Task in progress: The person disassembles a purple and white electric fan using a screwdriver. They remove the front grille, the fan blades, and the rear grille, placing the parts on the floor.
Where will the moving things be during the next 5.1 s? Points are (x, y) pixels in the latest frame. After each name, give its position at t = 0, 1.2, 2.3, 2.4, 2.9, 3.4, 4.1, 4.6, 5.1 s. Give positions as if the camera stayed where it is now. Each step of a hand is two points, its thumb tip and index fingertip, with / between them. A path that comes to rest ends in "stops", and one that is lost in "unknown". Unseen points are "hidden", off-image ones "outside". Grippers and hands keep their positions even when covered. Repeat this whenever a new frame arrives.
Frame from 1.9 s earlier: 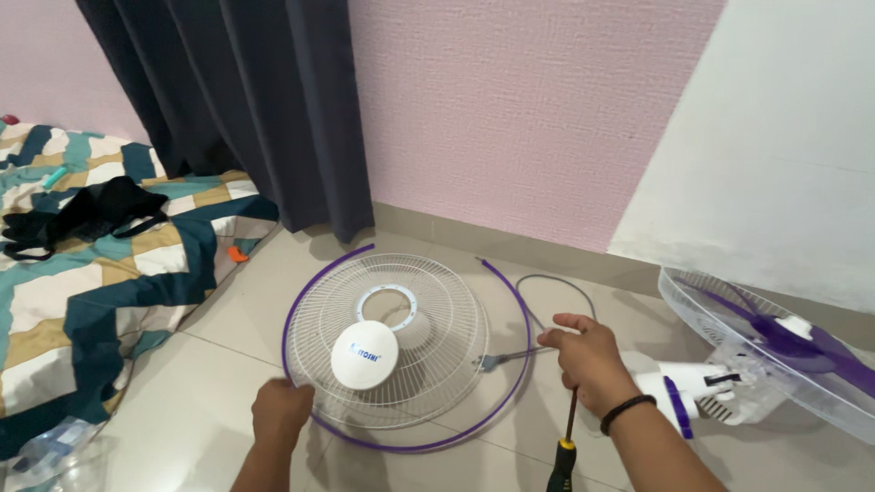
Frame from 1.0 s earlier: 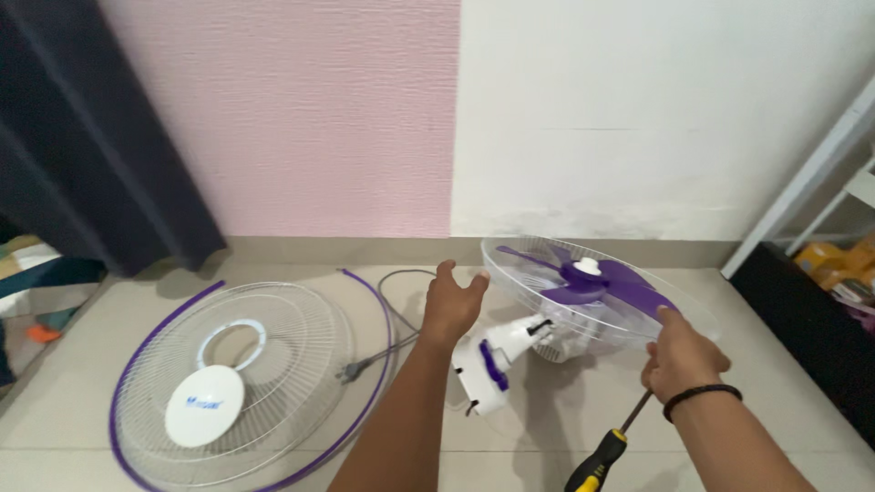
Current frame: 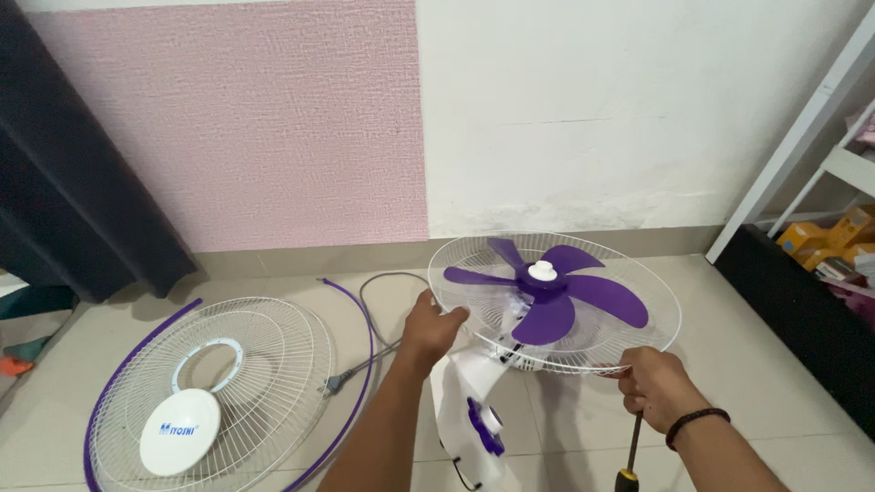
black and yellow screwdriver: (629, 467) (588, 443) (548, 356) (544, 361) (555, 360) (542, 348) (546, 354) (557, 331) (572, 240)
white fan body with rear wire grille: (522, 328) (436, 335) (427, 340) (428, 341) (432, 342) (439, 335) stops
purple five-blade fan propeller: (543, 282) (424, 297) (412, 302) (413, 300) (421, 300) (424, 294) (423, 298) stops
small white blade cap: (543, 271) (424, 294) (406, 302) (407, 300) (422, 295) (419, 290) (420, 294) (421, 298) (425, 300)
left hand: (465, 311)/(431, 292) (301, 303)/(321, 327) (293, 325)/(319, 341) (311, 323)/(320, 337) (372, 360)/(323, 327) (367, 391)/(356, 383) (364, 384)/(351, 390) stops
right hand: (624, 362)/(630, 364) (558, 365)/(556, 303) (406, 312)/(435, 301) (400, 316)/(427, 296) (409, 303)/(441, 282) (405, 298)/(432, 276) (410, 300)/(426, 281) (424, 309)/(431, 285) (430, 305)/(435, 287)

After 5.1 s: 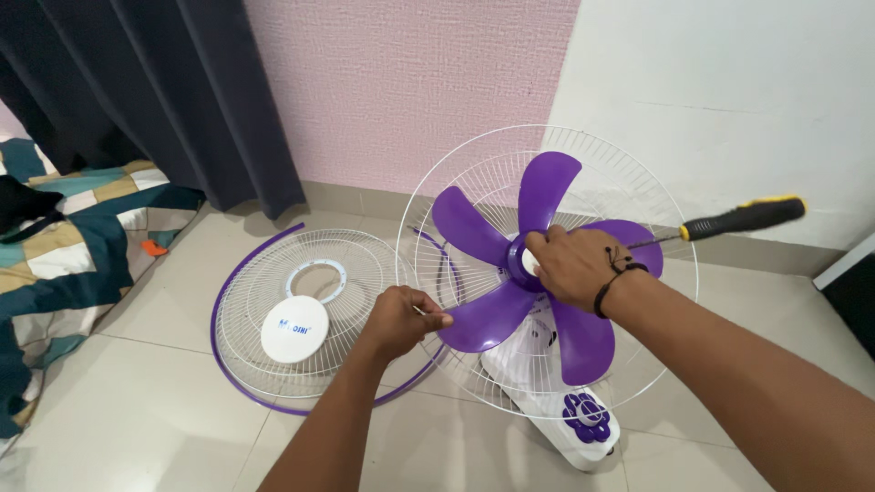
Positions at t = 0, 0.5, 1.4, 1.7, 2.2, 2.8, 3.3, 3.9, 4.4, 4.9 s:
black and yellow screwdriver: (711, 227) (709, 226) (696, 282) (691, 279) (700, 292) (705, 304) (700, 316) (690, 313) (644, 391) (609, 448)
right hand: (538, 266)/(544, 249) (528, 263)/(553, 254) (524, 259)/(551, 239) (536, 261)/(552, 251) (540, 263)/(558, 254) (536, 262)/(559, 246) (541, 265)/(560, 240) (548, 262)/(548, 246) (526, 256)/(551, 265) (439, 427)/(468, 452)

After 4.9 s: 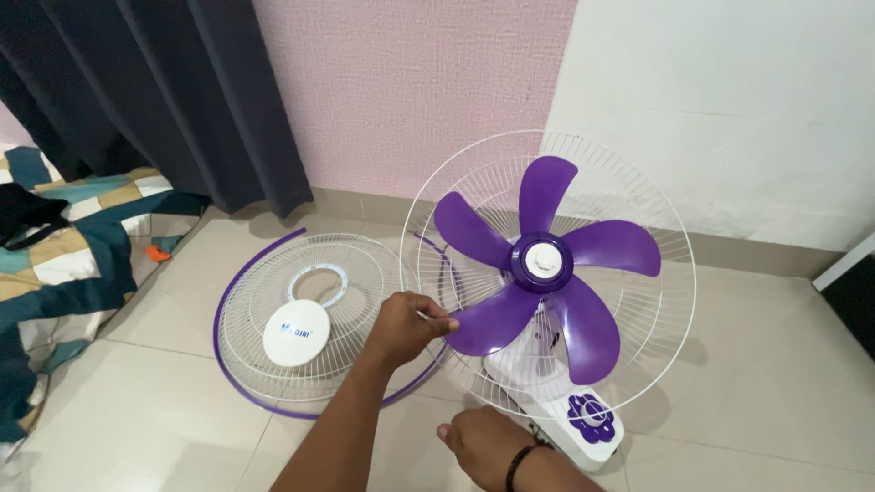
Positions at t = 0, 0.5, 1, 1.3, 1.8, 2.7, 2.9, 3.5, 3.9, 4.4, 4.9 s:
black and yellow screwdriver: (608, 449) outside outside stops
right hand: (442, 431)/(471, 455) (477, 453)/(480, 445) (473, 359)/(486, 363) (501, 267)/(516, 243) (528, 252)/(558, 257) (532, 264)/(541, 245) (541, 267)/(544, 249) (534, 266)/(548, 251) (536, 263)/(562, 249) (540, 258)/(560, 257) (539, 279)/(569, 267)

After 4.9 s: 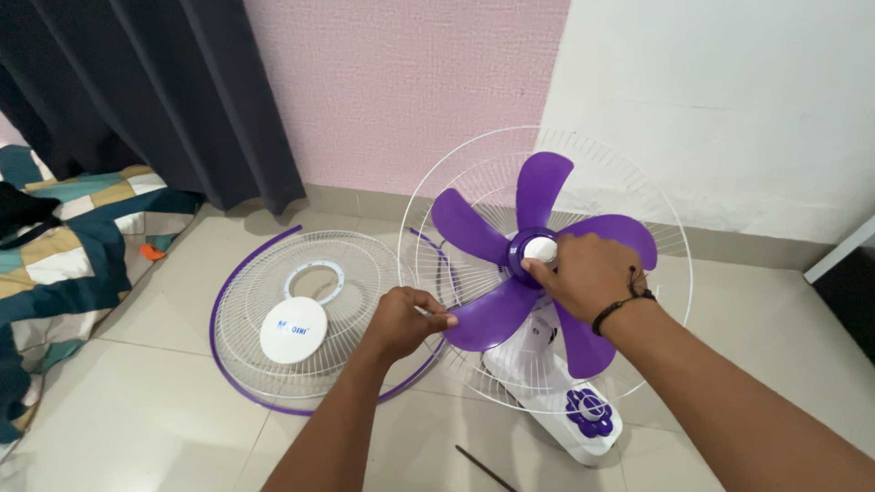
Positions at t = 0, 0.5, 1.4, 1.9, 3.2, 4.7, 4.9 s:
purple five-blade fan propeller: (535, 256) (535, 258) (532, 255) (541, 256) (552, 260) (542, 250) (540, 249)
small white blade cap: (540, 253) (537, 256) (489, 245) (427, 262) (335, 331) hidden hidden
left hand: (455, 322)/(441, 323) (454, 322)/(440, 322) (454, 323)/(441, 323) (455, 324)/(446, 315) (477, 334)/(463, 330) (461, 317)/(451, 316) (458, 299)/(450, 314)
right hand: (532, 273)/(562, 261) (553, 284)/(545, 236) (486, 265)/(509, 252) (434, 283)/(448, 263) (358, 347)/(364, 332) (586, 289)/(586, 290) (583, 291)/(577, 288)

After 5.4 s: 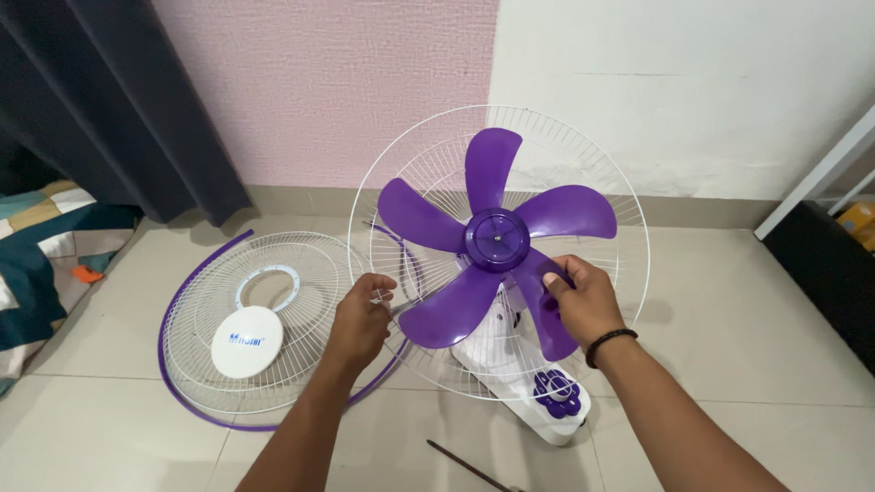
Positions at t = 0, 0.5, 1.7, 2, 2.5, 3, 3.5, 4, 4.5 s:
white fan body with rear wire grille: (500, 282) (503, 282) (488, 280) (488, 278) (497, 263) (496, 265) (493, 268) (494, 273) (499, 276)
purple five-blade fan propeller: (496, 239) (500, 240) (729, 218) (739, 291) (744, 323) (650, 341) (669, 330) stops
left hand: (382, 312)/(391, 289) (384, 310)/(388, 277) (383, 305)/(377, 275) (392, 294)/(385, 267) (407, 277)/(401, 252) (403, 282)/(398, 257) (395, 292)/(392, 264) (395, 299)/(392, 270) (399, 305)/(395, 273)
right hand: (545, 278)/(538, 275) (549, 275)/(542, 267) (760, 259)/(746, 261) (763, 320)/(752, 326) (772, 355)/(769, 369) (694, 365)/(700, 373) (691, 371)/(686, 363) (682, 363)/(685, 355) (655, 242)/(665, 226)

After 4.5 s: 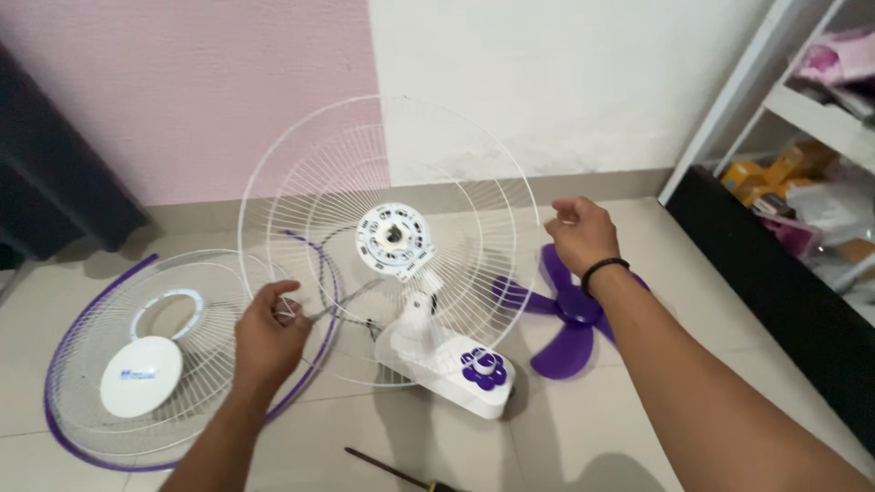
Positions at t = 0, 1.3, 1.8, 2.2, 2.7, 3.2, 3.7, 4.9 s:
white fan body with rear wire grille: (406, 275) (402, 290) stops
white grille lock nut: (394, 235) (383, 257) (385, 257) (387, 260) (386, 260) (384, 260) (380, 262) (376, 262)
left hand: (301, 319)/(295, 287) (294, 345)/(287, 314) stops
right hand: (549, 221)/(558, 205) (376, 280)/(378, 243) (381, 278)/(378, 247) (411, 279)/(372, 276) (374, 279)/(381, 245) (369, 270)/(386, 233) (383, 286)/(365, 277) (382, 292)/(366, 283)

